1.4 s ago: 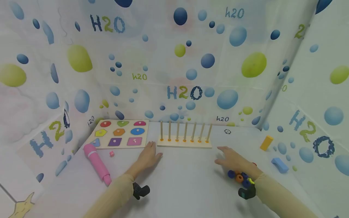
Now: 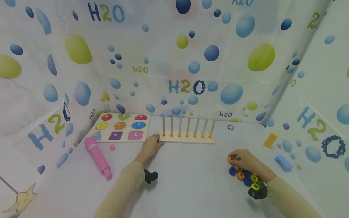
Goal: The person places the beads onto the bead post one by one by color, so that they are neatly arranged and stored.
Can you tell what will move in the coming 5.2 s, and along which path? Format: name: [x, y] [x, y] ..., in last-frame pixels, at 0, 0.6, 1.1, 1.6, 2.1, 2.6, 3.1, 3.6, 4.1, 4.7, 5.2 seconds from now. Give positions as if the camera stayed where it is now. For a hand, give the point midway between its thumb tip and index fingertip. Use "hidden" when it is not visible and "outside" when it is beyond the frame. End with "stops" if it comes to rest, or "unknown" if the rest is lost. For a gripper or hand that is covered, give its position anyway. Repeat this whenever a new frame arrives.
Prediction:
orange bead: [230, 160] [228, 138] [199, 116] [172, 115] [164, 117] [164, 134] stops
orange bead: hidden [240, 160] [240, 160] [240, 160] [240, 160] [240, 160] hidden hidden hidden [240, 154] [214, 136]
right hand: [225, 160] [223, 137] [194, 116] [167, 113] [158, 115] [167, 114] [195, 138] [225, 150] [234, 157] [231, 153] [208, 137]

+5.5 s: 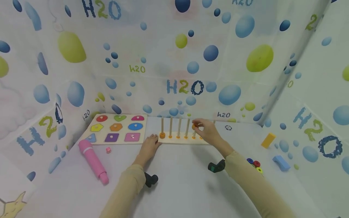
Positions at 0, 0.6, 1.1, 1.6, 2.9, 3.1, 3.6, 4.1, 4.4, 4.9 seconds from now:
orange bead: [195, 125] [175, 117] [162, 117] [162, 132] stops
orange bead: [237, 167] [237, 167] [237, 167] [237, 167] [238, 166] [238, 166] [234, 162] [211, 144] [194, 133] [172, 119]
right hand: [189, 125] [170, 115] [157, 115] [160, 114] [227, 160] [231, 164] [227, 160] [206, 143] [189, 133] [167, 117]

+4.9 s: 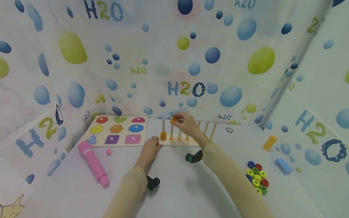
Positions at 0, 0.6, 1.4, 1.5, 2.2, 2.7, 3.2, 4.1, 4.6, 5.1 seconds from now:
orange bead: [173, 121] [164, 118] [164, 132] stops
orange bead: [242, 179] [242, 179] [242, 179] [242, 179] [242, 179] [242, 179] [244, 180] [235, 162] [200, 139] [175, 122]
right hand: [169, 119] [158, 118] [173, 121] [181, 124] [223, 149] [246, 165] [240, 177] [231, 160] [197, 137] [173, 121]

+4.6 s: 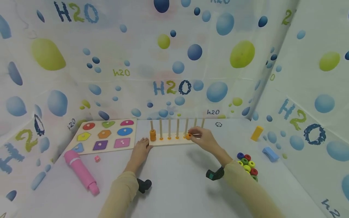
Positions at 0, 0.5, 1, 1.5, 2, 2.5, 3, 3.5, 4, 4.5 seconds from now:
orange bead: [189, 136] [163, 122] [152, 121] [152, 129] stops
right hand: [185, 135] [159, 121] [147, 118] [147, 117] [162, 125] [193, 137] [224, 144] [244, 153] [244, 156] [237, 151]

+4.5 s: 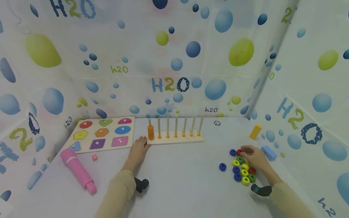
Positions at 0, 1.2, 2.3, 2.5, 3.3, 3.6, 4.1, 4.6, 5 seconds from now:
red bead: [240, 152] [170, 119] [160, 136] stops
yellow bead: [250, 164] [250, 164] [250, 164] [250, 164] [250, 164] [253, 164] [257, 166] [259, 166] [254, 162]
right hand: [236, 149] [167, 118] [157, 114] [162, 114] [199, 137] [220, 146] [251, 159] [256, 169] [247, 167]

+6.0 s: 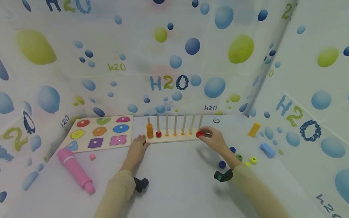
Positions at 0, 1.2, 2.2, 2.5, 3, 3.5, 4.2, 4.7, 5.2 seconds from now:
red bead: [200, 134] [158, 115] [158, 131] stops
blue bead: [232, 150] [232, 150] [232, 150] [232, 150] [232, 150] [232, 149] [207, 141] [178, 129] [170, 115]
right hand: [196, 132] [153, 114] [180, 127] [202, 133] [227, 140] [226, 148] [201, 140] [172, 128] [165, 115]

